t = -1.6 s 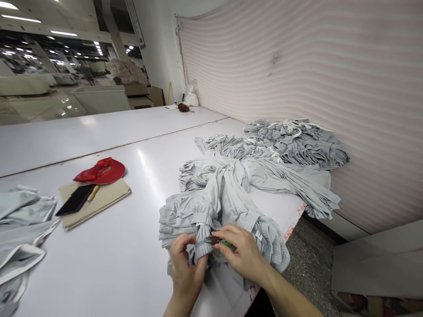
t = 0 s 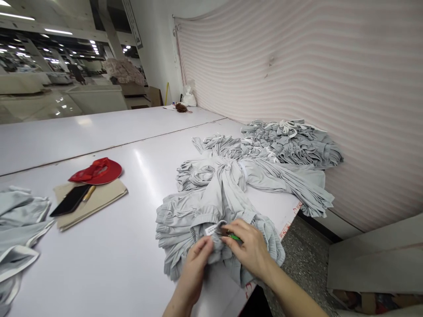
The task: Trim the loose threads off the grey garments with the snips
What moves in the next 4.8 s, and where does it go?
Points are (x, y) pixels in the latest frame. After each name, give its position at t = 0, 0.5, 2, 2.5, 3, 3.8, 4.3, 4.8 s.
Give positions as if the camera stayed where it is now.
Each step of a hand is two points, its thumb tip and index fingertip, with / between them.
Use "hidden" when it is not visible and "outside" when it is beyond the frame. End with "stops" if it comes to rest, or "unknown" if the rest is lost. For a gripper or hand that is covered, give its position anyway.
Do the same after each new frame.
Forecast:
green-handled thread snips: (229, 234) (232, 214) hidden (242, 188) (236, 202) (222, 234) (220, 247) (219, 237)
grey elastic-waist shorts: (211, 211) (222, 228) hidden hidden hidden hidden hidden hidden
grey elastic-waist shorts: hidden hidden hidden hidden (215, 213) (209, 214) (208, 217) (205, 211)
bundle of grey shorts: (176, 224) (184, 218) (178, 228) (199, 206) (167, 231) stops
left hand: (221, 242)/(226, 239) (191, 238)/(168, 229) (163, 231)/(165, 230) (195, 163)/(195, 165) (222, 239)/(219, 239) (195, 230)/(191, 228) (199, 235)/(192, 230) (203, 244)/(202, 238)
right hand: (224, 235)/(220, 229) (229, 216)/(228, 212) (198, 205)/(196, 209) (240, 187)/(240, 188) unknown

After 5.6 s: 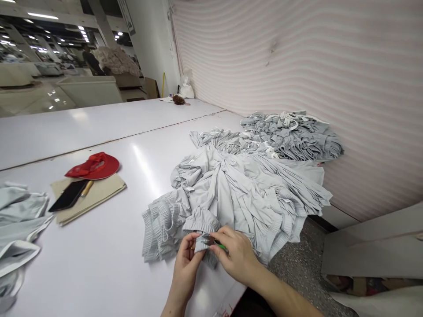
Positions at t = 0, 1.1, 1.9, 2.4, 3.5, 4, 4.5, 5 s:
green-handled thread snips: (215, 242) (221, 247) (220, 247) (221, 245) (224, 236) (206, 249) (205, 233) (192, 219)
grey elastic-waist shorts: (205, 211) (206, 215) (208, 217) (208, 218) (209, 218) (199, 222) (202, 224) (207, 224)
left hand: (204, 245)/(199, 236) (204, 250)/(188, 230) (201, 242)/(205, 244) (203, 243)/(209, 241) (206, 247)/(212, 244) (183, 250)/(184, 243) (185, 256)/(186, 242) (168, 226)/(165, 219)
right hand: (214, 248)/(207, 236) (218, 250)/(213, 241) (219, 247)/(215, 239) (220, 245)/(217, 236) (220, 238)/(217, 231) (203, 256)/(199, 245) (200, 235)/(197, 229) (189, 222)/(186, 217)

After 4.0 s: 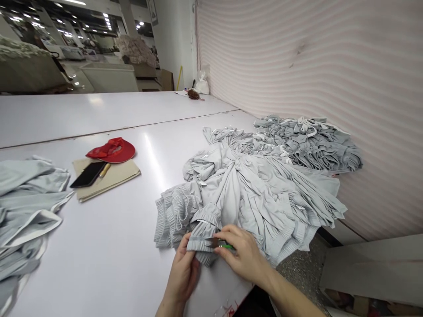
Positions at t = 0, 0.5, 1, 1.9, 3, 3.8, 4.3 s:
green-handled thread snips: (220, 243) (221, 227) (207, 213) (204, 218) (225, 223) (225, 223) (224, 235)
grey elastic-waist shorts: hidden (185, 207) (189, 204) (190, 208) (212, 201) (213, 207) (212, 213)
left hand: (199, 241)/(198, 235) (200, 247)/(200, 234) (185, 216)/(180, 209) (188, 224)/(181, 218) (199, 215)/(195, 209) (206, 229)/(197, 224) (203, 227)/(205, 228)
right hand: (217, 249)/(213, 239) (217, 229)/(213, 223) (203, 215)/(201, 210) (202, 218)/(199, 214) (228, 226)/(219, 218) (219, 227)/(215, 219) (222, 233)/(219, 230)

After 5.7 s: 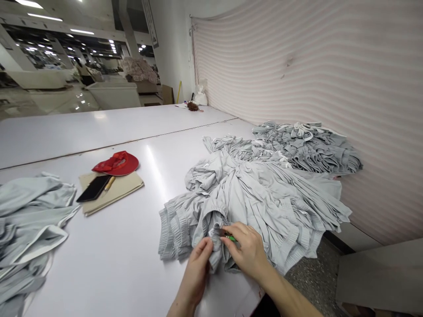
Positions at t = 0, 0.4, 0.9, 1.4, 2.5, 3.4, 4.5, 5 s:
green-handled thread snips: (228, 235) (211, 232) (208, 223) (214, 228) (213, 231) (210, 233) (205, 235) (205, 222)
grey elastic-waist shorts: (215, 220) (211, 239) hidden hidden hidden hidden hidden hidden
grey elastic-waist shorts: hidden (184, 218) (193, 219) (198, 214) (196, 219) (196, 221) (196, 223) (211, 241)
left hand: (220, 242)/(221, 243) (186, 236)/(175, 238) (203, 241)/(198, 229) (195, 223)/(194, 219) (193, 236)/(186, 231) unknown
right hand: (222, 235)/(219, 231) (208, 234)/(206, 229) (201, 227)/(202, 223) (211, 231)/(206, 225) (208, 234)/(204, 227) (208, 234)/(205, 229) (205, 235)/(203, 231) (200, 225)/(198, 219)

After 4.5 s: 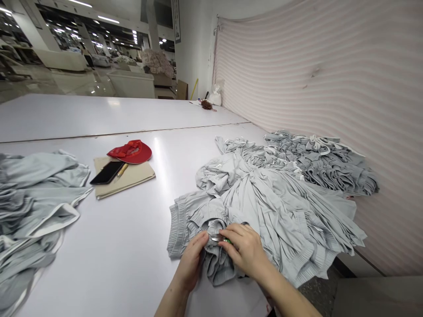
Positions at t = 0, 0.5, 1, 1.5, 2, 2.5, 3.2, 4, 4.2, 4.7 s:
green-handled thread snips: (221, 239) (217, 224) (212, 237) (219, 224) (215, 243) (220, 231) (224, 232) (234, 234) (230, 238) (229, 235)
grey elastic-waist shorts: (213, 225) (223, 244) hidden hidden hidden hidden hidden hidden hidden hidden
grey elastic-waist shorts: hidden (197, 230) (200, 228) (207, 225) (210, 219) (215, 221) (217, 222) (221, 224) stops
left hand: (210, 233)/(215, 230) (209, 250)/(197, 243) (195, 233)/(192, 231) (216, 247)/(211, 229) (198, 222)/(196, 216) (207, 233)/(201, 223) (209, 235)/(202, 223) (214, 227)/(218, 227) (214, 227)/(219, 227) (215, 230)/(218, 228)
right hand: (223, 238)/(219, 233) (213, 226)/(211, 220) (215, 240)/(212, 234) (211, 228)/(213, 221) (222, 240)/(213, 238) (222, 235)/(217, 228) (227, 232)/(220, 227) (228, 236)/(226, 228) (229, 238)/(226, 231) (226, 235)/(224, 230)

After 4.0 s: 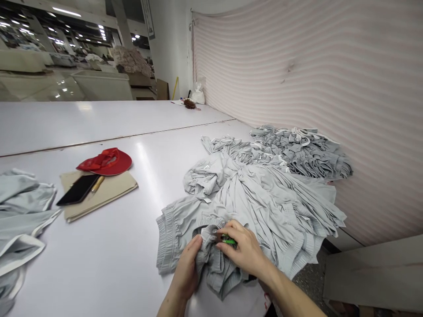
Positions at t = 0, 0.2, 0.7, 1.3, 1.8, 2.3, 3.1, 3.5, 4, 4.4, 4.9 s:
green-handled thread snips: (225, 239) (222, 244) (220, 241) (193, 236) (186, 228) (194, 241) (201, 240) (206, 242) (210, 238) (198, 247) (201, 247)
grey elastic-waist shorts: (211, 231) (212, 231) (212, 233) (216, 255) hidden hidden hidden hidden hidden hidden hidden
grey elastic-waist shorts: hidden hidden (177, 230) (177, 230) (177, 223) (184, 226) (188, 231) (188, 233) (191, 237) stops
left hand: (203, 236)/(209, 234) (203, 236)/(209, 233) (205, 239)/(208, 236) (202, 256)/(207, 255) (179, 239)/(176, 229) (180, 241)/(181, 235) (186, 245)/(181, 241) (186, 246)/(178, 246) (181, 240)/(190, 241) (183, 241)/(192, 241) (185, 240)/(190, 247)
right hand: (220, 241)/(216, 234) (221, 245)/(217, 236) (217, 242)/(215, 236) (190, 240)/(187, 237) (178, 236)/(182, 227) (198, 244)/(190, 237) (197, 240)/(192, 236) (200, 248)/(196, 238) (207, 240)/(202, 232) (200, 246)/(197, 241) (198, 248)/(196, 242)

